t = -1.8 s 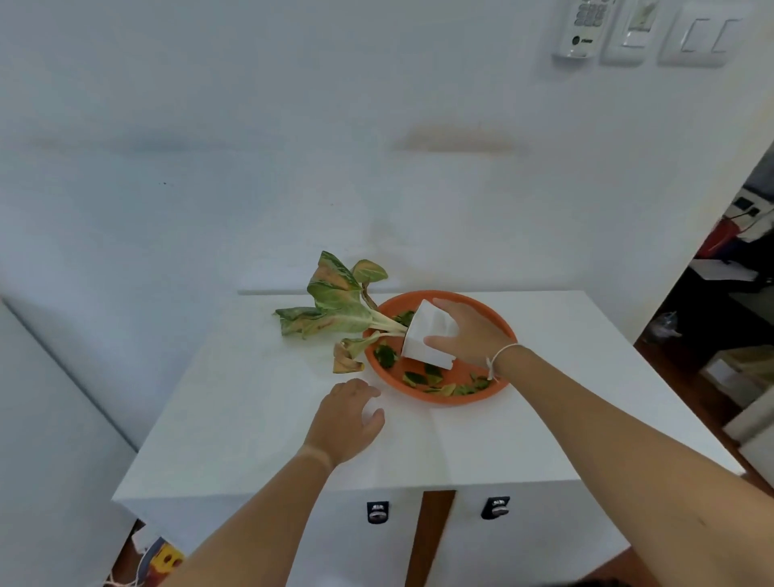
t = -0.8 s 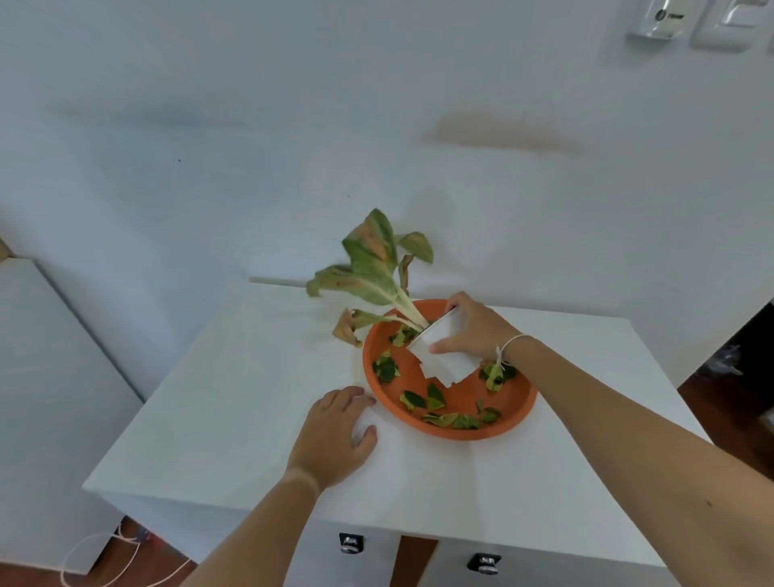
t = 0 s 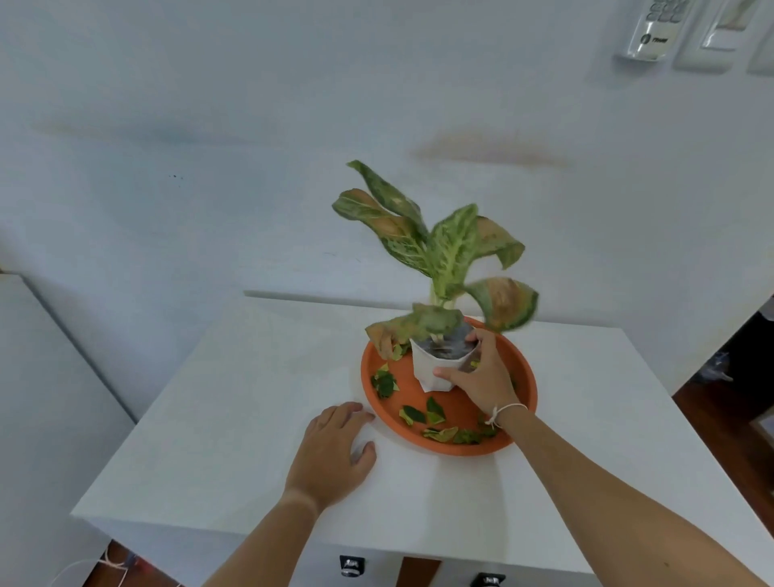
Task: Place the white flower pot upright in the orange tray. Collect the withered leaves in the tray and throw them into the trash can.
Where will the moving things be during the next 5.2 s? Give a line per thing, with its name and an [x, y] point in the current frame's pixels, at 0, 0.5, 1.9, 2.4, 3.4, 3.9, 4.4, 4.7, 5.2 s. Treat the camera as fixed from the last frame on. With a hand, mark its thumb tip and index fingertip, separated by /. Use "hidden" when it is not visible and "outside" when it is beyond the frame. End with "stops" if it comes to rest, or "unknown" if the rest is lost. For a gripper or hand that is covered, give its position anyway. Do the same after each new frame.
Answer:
bunch of yellow-green withered leaves: [383, 382] [383, 382] [395, 388] [410, 406] [443, 422] [433, 406] [426, 404] [415, 408] [413, 404]
bunch of dark green withered leaves: [457, 434] [457, 434] [483, 416] [476, 405] [463, 426] [477, 412] [497, 398] [512, 408] [494, 412]
left hand: [370, 441]/[374, 411] [369, 441]/[373, 414] [423, 420]/[396, 369] [430, 419]/[403, 422] [435, 423]/[440, 430] [439, 411]/[443, 407] [425, 399]/[437, 395] [413, 381]/[420, 400] [410, 381]/[427, 391]
right hand: [435, 373]/[462, 340] [444, 378]/[469, 343] [463, 434]/[481, 367] [461, 433]/[478, 398] [477, 420]/[466, 421] [476, 414]/[479, 407] [494, 397]/[488, 385] [502, 391]/[500, 393] [485, 395]/[472, 398]

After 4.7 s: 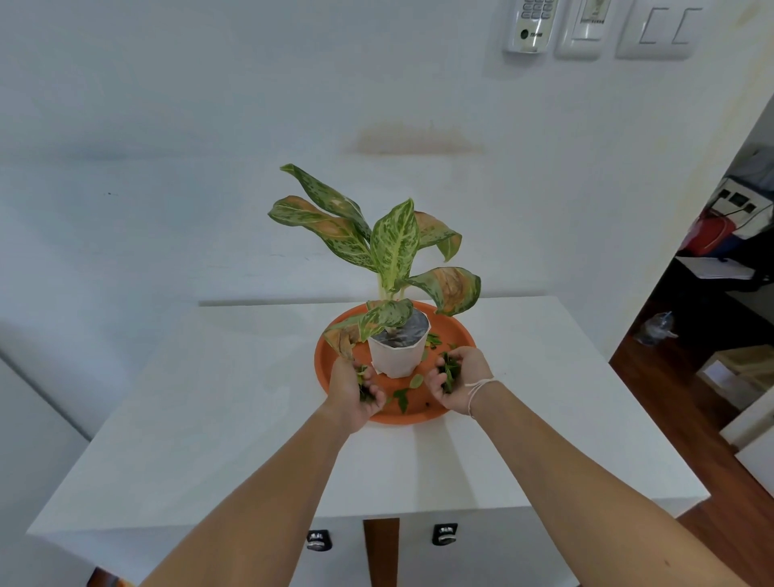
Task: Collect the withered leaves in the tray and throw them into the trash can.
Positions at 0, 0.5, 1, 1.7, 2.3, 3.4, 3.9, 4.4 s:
bunch of yellow-green withered leaves: [364, 386] [365, 384] hidden hidden hidden [367, 370] [367, 376] [367, 383]
bunch of dark green withered leaves: [450, 373] [437, 380] hidden hidden [422, 367] hidden hidden hidden
left hand: [359, 361]/[364, 376] [358, 363]/[375, 370] [383, 399]/[384, 398] [380, 399]/[381, 404] [379, 398]/[384, 398] [360, 367]/[354, 379] [354, 371]/[349, 379] [368, 371]/[367, 377]
right hand: [443, 360]/[439, 362] [428, 366]/[418, 371] [398, 396]/[420, 394] [402, 393]/[407, 395] [424, 367]/[425, 386] [431, 394]/[437, 389] [433, 381]/[433, 375] [428, 374]/[440, 384]

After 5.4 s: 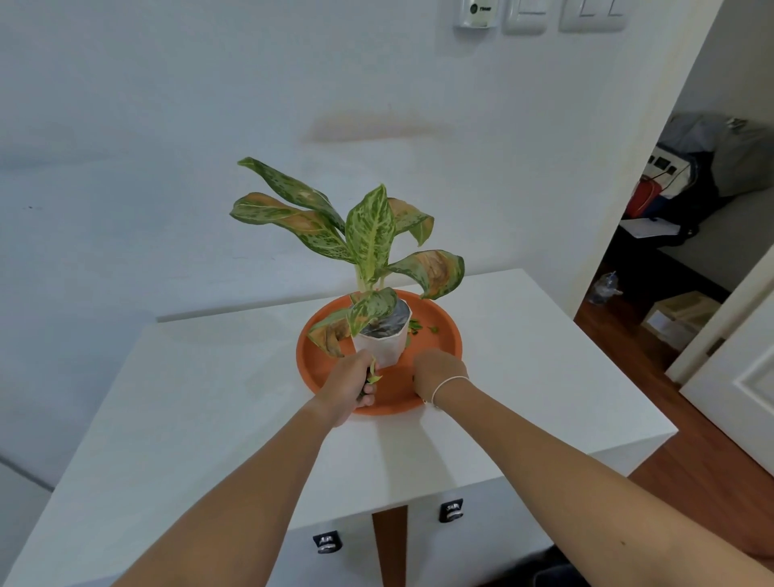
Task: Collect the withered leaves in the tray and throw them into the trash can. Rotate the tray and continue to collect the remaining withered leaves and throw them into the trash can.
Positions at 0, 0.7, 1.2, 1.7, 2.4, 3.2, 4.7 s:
bunch of yellow-green withered leaves: [373, 374] [472, 382] [719, 413] [740, 516] outside outside hidden
bunch of dark green withered leaves: hidden [539, 385] outside outside outside outside hidden
left hand: [370, 369]/[371, 370] [464, 373]/[467, 376] [665, 413]/[679, 416] [700, 521]/[716, 522] [606, 578]/[593, 585] [716, 503]/[695, 507] [371, 420]/[355, 400]
right hand: [426, 370]/[423, 374] [515, 365]/[524, 372] [723, 428]/[739, 439] [749, 572]/[762, 579] outside [739, 558]/[719, 560] [485, 403]/[482, 375]

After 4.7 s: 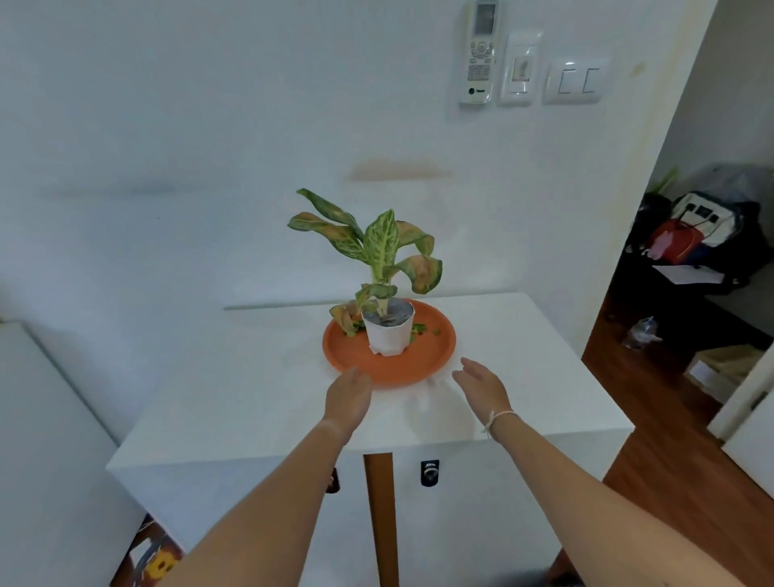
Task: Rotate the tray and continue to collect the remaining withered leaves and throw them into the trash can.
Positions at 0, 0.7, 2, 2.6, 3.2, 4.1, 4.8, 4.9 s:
white flower pot with plant: [388, 329] [389, 328] [373, 327] [373, 345] [384, 327] [379, 333] stops
round orange tray: [389, 343] [390, 342] [374, 339] [373, 360] [383, 340] [379, 347] stops
small bunch of light green leaf scraps: [420, 328] [420, 328] [420, 328] [420, 328] [420, 328] [361, 375] stops
bunch of dark green leaf scraps: [359, 326] [359, 326] [359, 326] [359, 326] [359, 326] [393, 324] [384, 331] [382, 334]
left hand: [367, 376]/[359, 366] [359, 374]/[330, 362] [332, 364]/[309, 352] [308, 363]/[302, 348] [338, 366]/[325, 349] [351, 358]/[343, 339] [369, 365]/[367, 366] [377, 369]/[367, 373]
right hand: [456, 374]/[460, 359] [445, 341]/[451, 334] [418, 367]/[415, 366] [430, 348]/[432, 356] [428, 359]/[428, 366] [391, 368]/[418, 327] [398, 371]/[391, 361] [397, 368]/[388, 366]

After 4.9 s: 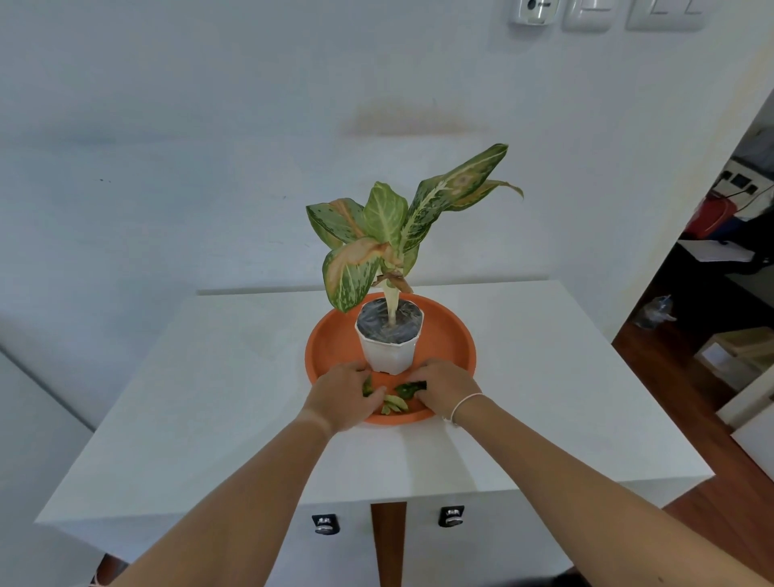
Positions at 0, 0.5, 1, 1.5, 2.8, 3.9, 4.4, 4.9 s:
small bunch of light green leaf scraps: [369, 389] [385, 400] [377, 389] [349, 379] hidden hidden hidden hidden
bunch of dark green leaf scraps: [411, 390] [417, 403] [425, 373] [434, 379] hidden [417, 390] [443, 392] [436, 397]
left hand: [388, 387]/[374, 387] [375, 396]/[375, 402] [369, 377]/[380, 373] [355, 371]/[359, 359] [359, 343]/[346, 360] [359, 361]/[366, 379] [396, 401]/[363, 404] [372, 393]/[366, 401]
right hand: [413, 386]/[401, 380] [425, 389]/[416, 392] [424, 375]/[415, 367] [438, 347]/[424, 353] [401, 382]/[417, 397] [416, 378]/[428, 376] [434, 374]/[437, 374] [429, 366]/[434, 377]

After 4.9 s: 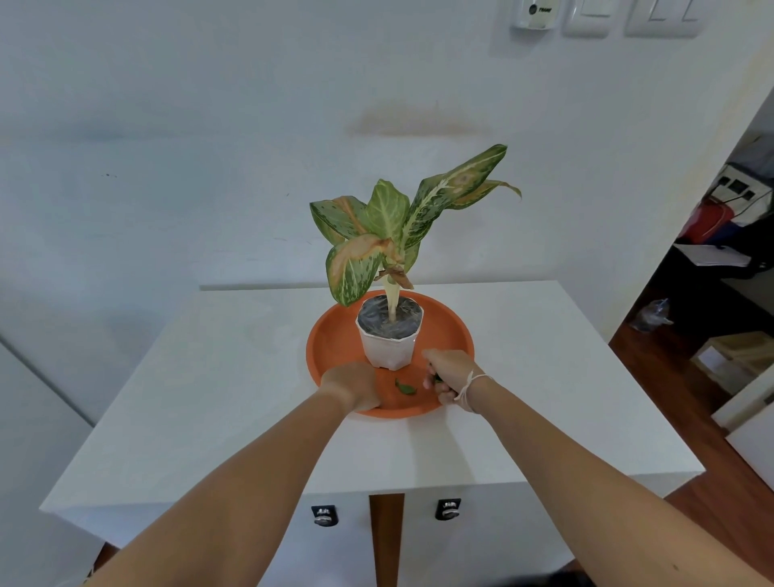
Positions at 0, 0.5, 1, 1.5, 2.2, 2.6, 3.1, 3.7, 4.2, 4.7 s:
bunch of dark green leaf scraps: [437, 379] hidden hidden hidden [419, 370] [429, 372] [428, 371] [427, 372] [437, 375] [447, 398]
left hand: [372, 387]/[366, 395] [347, 349]/[346, 364] [322, 353]/[316, 360] [330, 340]/[334, 355] [325, 338]/[331, 358] [347, 359]/[342, 381] unknown
right hand: [428, 361]/[433, 372] [401, 380]/[397, 377] [403, 383]/[395, 378] [400, 386]/[399, 388] [409, 361]/[415, 368] [416, 356]/[424, 366] [417, 355]/[424, 366] [422, 358]/[428, 367] [434, 362]/[438, 372] [442, 382]/[447, 394]

